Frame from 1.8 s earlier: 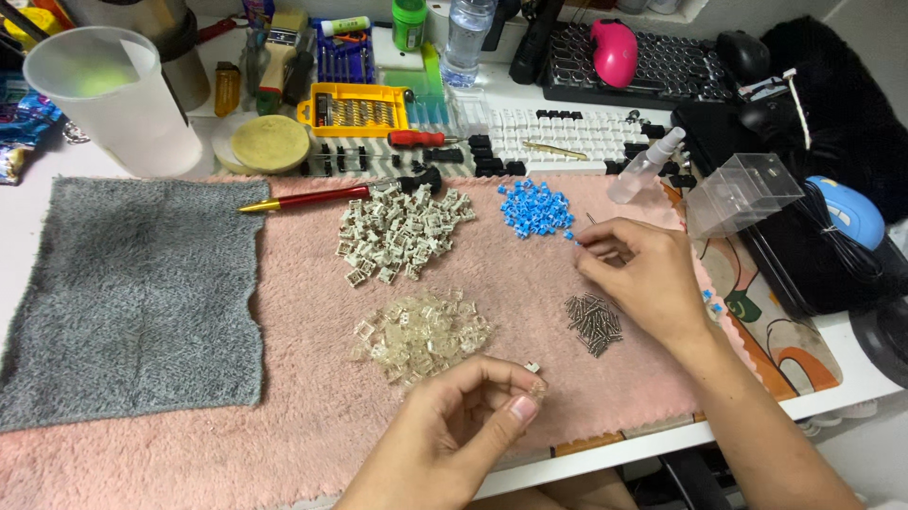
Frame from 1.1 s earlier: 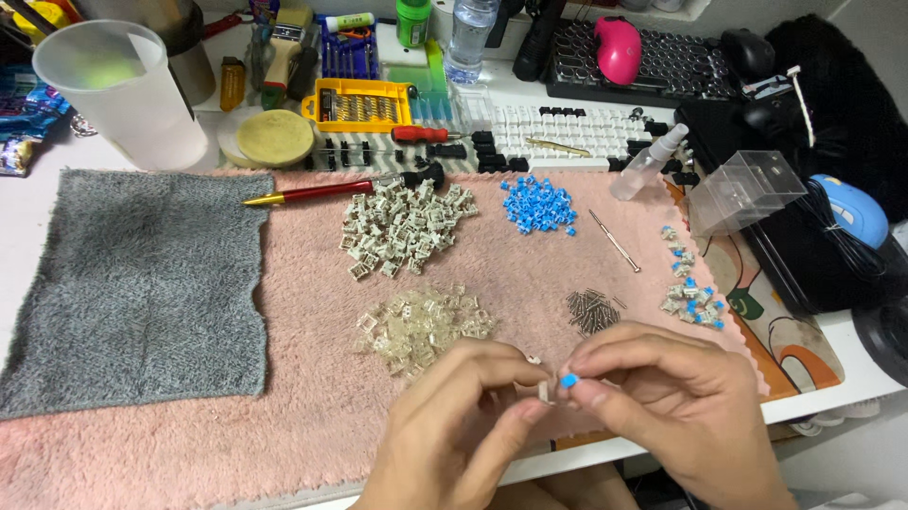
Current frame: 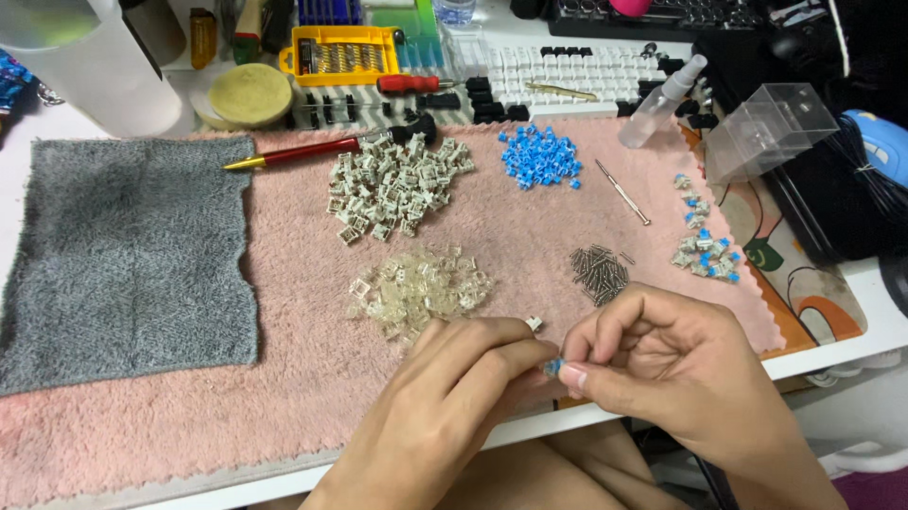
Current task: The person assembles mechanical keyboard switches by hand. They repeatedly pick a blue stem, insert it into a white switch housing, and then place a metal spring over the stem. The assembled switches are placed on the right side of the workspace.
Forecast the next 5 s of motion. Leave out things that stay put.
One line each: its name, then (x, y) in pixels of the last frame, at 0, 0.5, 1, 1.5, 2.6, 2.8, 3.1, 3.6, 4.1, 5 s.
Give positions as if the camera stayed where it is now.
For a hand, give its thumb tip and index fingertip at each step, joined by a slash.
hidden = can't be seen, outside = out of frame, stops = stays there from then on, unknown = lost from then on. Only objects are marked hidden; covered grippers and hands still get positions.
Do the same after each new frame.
blue switch stem: (553, 367) (546, 365) (511, 347) (519, 351) (524, 350) (538, 351) (540, 351) (527, 342) (510, 337) (538, 351)
clear switch top housing: (549, 368) (545, 366) (515, 347) (523, 352) (525, 350) (540, 351) (540, 352) (528, 343) (512, 337) (539, 352)
white switch bottom housing: (533, 323) (533, 323) (533, 323) (533, 323) (533, 323) (533, 323) (533, 323) (533, 323) (541, 326) (557, 349)
small metal spring: hidden hidden hidden hidden (598, 292) (583, 322) (551, 352) (537, 339) (519, 331) (547, 351)
left hand: (540, 387)/(553, 353) (539, 377)/(551, 350) (502, 350)/(523, 352) (508, 351)/(530, 353) (516, 353)/(532, 352) (529, 362)/(545, 355) (535, 366)/(547, 352) (515, 351)/(535, 344) (500, 340)/(519, 338) (530, 369)/(543, 349)
right hand: (572, 379)/(608, 368) (569, 377)/(604, 359) (648, 256)/(645, 244) (592, 303)/(578, 290) (609, 286)/(607, 282) (595, 321)/(594, 314) (562, 359)/(564, 331) (562, 335)/(548, 306) (542, 339)/(539, 323) (568, 377)/(571, 310)

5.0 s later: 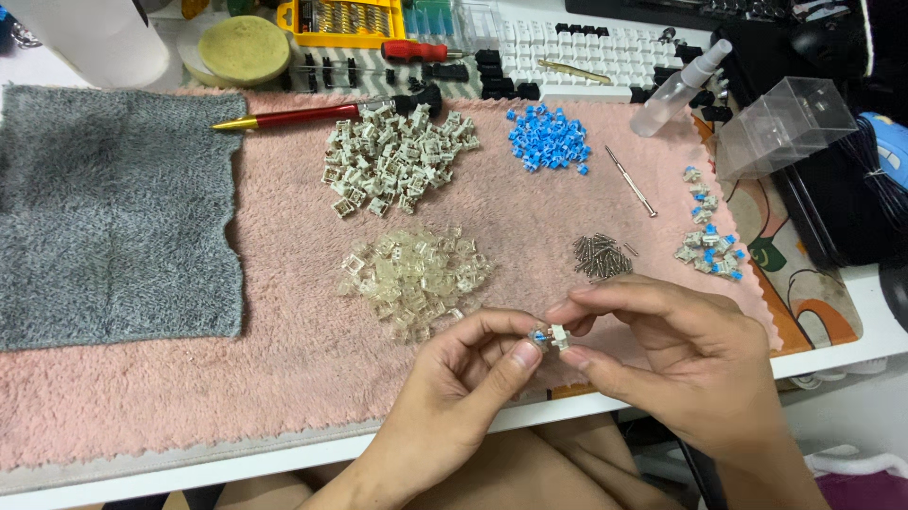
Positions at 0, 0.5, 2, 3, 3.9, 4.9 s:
blue switch stem: (539, 337) (556, 361) (556, 373) hidden hidden hidden
clear switch top housing: (541, 339) (566, 358) (567, 373) (555, 400) (517, 336) (525, 351)
white switch bottom housing: (559, 336) (580, 354) (570, 373) (551, 400) (514, 333) (522, 348)
left hand: (530, 355)/(544, 335) (559, 382)/(561, 344) (566, 389)/(571, 347) (547, 411)/(553, 410) (501, 341)/(529, 340) (499, 355)/(526, 349)
right hand: (569, 366)/(578, 296) (581, 371)/(605, 314) (597, 392)/(612, 366) (595, 421)/(582, 406) (542, 361)/(522, 335) (567, 374)/(539, 351)

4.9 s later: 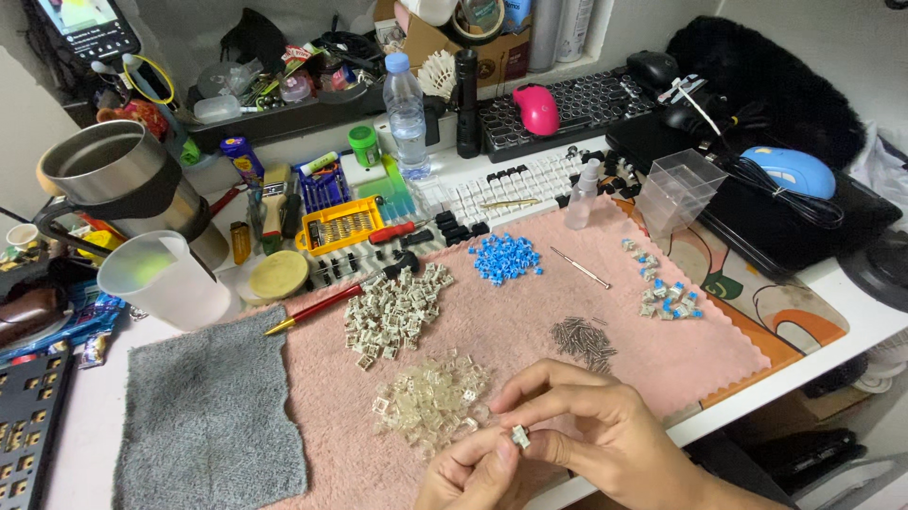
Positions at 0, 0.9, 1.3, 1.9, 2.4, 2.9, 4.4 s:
left hand: (509, 449)/(532, 437) (511, 453)/(521, 423) (516, 453)/(525, 434) (518, 440)/(541, 436) (521, 441)/(550, 422) (517, 438)/(537, 429) (528, 448)/(543, 428)
right hand: (526, 444)/(505, 433) (518, 451)/(500, 426) (547, 437)/(515, 426) (541, 439)/(507, 428) stops

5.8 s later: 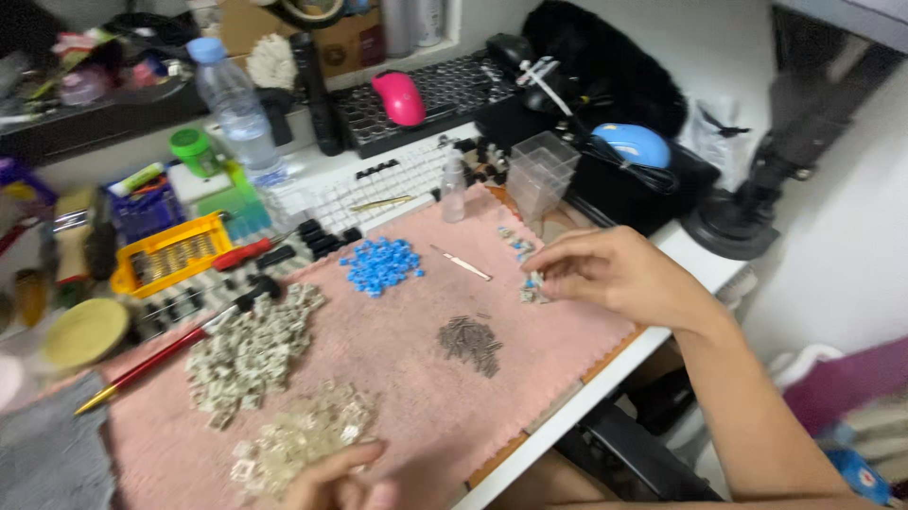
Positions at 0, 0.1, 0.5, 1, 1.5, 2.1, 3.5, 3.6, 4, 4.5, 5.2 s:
blue switch stem: hidden (481, 306) (425, 401) (421, 415) (514, 260) hidden hidden hidden hidden hidden hidden
clear switch top housing: hidden (487, 304) (432, 404) (424, 419) (518, 260) hidden hidden hidden hidden hidden hidden
white switch bottom housing: hidden (492, 303) (438, 408) (429, 420) (522, 259) hidden hidden hidden hidden hidden hidden
white switch bottom housing: hidden hidden hidden hidden hidden hidden (349, 467) (361, 474) (405, 475) (424, 465) (402, 470)
clear switch top housing: hidden hidden hidden hidden hidden hidden hidden hidden hidden (350, 410) (398, 407)
left hand: (393, 480)/(377, 444) (417, 497)/(393, 432) outside/(378, 413) outside/(386, 431) (273, 457)/outside (151, 460)/(153, 440) (358, 487)/(371, 438) (372, 487)/(388, 458) (411, 488)/(419, 462) (421, 482)/(427, 452) (420, 467)/(400, 442)
right hand: (543, 293)/(522, 272) (503, 325)/(481, 293) (444, 433)/(431, 392) (440, 445)/(425, 406) (523, 274)/(515, 253) (432, 311)/(420, 299) (360, 484)/(333, 474) (364, 497)/(342, 486) (422, 347)/(418, 343) (364, 403)/(360, 401) (406, 290)/(403, 282)

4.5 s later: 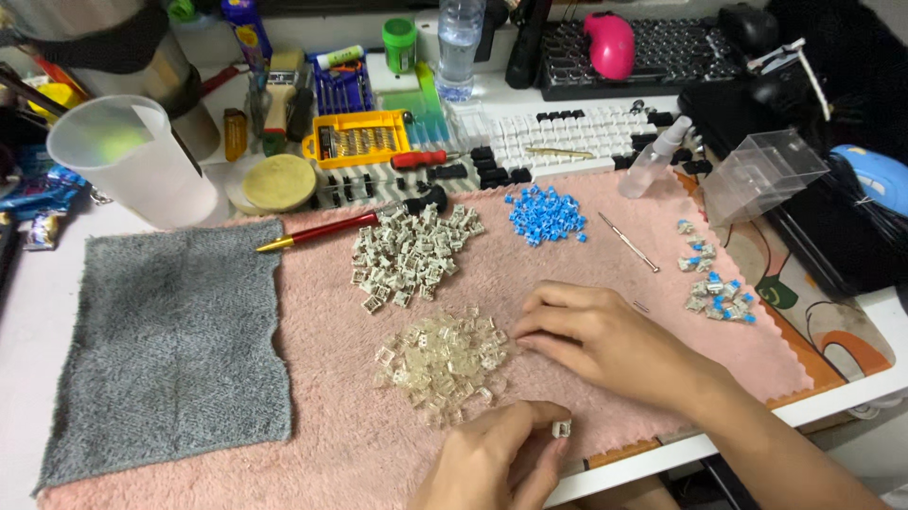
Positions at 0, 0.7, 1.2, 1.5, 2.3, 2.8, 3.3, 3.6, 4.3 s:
white switch bottom housing: (562, 428) (544, 423) (544, 423) (544, 423) hidden hidden hidden hidden hidden
clear switch top housing: (514, 346) (559, 363) hidden hidden (596, 394) (590, 411) (592, 419) (590, 420) (587, 432)
blue switch stem: hidden hidden hidden (608, 294) (612, 415) (610, 426) (602, 431) (597, 418) (598, 438)
left hand: (556, 443)/(567, 417) (570, 430)/(549, 397) (551, 369)/(548, 364) (587, 367)/(574, 362) (593, 408)/(584, 393) (591, 432)/(570, 388) (605, 448)/(589, 394) (612, 447)/(594, 408) (595, 450)/(590, 426)
right hand: (522, 344)/(513, 340) (576, 248)/(574, 239) (566, 231)/(567, 227) (609, 311)/(611, 295) (613, 438)/(619, 419) (612, 451)/(613, 429) (613, 458)/(613, 432) (603, 427)/(605, 418) (616, 452)/(605, 432)

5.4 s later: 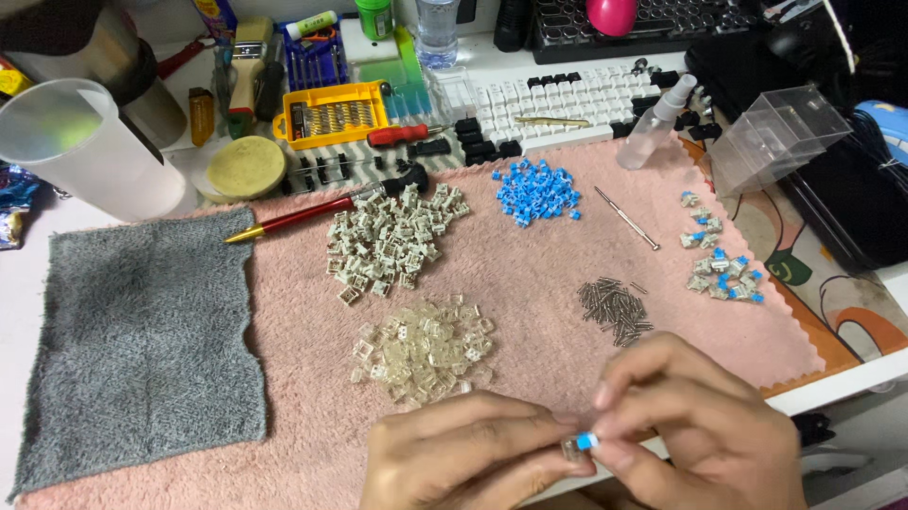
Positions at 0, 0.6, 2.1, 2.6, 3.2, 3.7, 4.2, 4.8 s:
clear switch top housing: (573, 449) (564, 420) (540, 381) (539, 386) (539, 395) (535, 394) (535, 394) (503, 363)
blue switch stem: (586, 441) (567, 420) (541, 382) (539, 386) (539, 395) (535, 394) (535, 394) (503, 363)
small metal spring: hidden hidden hidden hidden (558, 387) (553, 385) (549, 391) (510, 359)
left hand: (582, 468)/(587, 434) (570, 434)/(570, 405) (559, 397)/(543, 363) (558, 399)/(546, 375) (558, 413)/(545, 382) (549, 411)/(541, 385) (548, 410)/(539, 384) (524, 384)/(509, 349)
right hand: (600, 442)/(601, 435) (579, 432)/(587, 428) (690, 273)/(673, 264) (650, 292)/(626, 278) (575, 392)/(568, 384) (569, 393)/(562, 382) (566, 395)/(554, 385) (529, 433)/(528, 420)

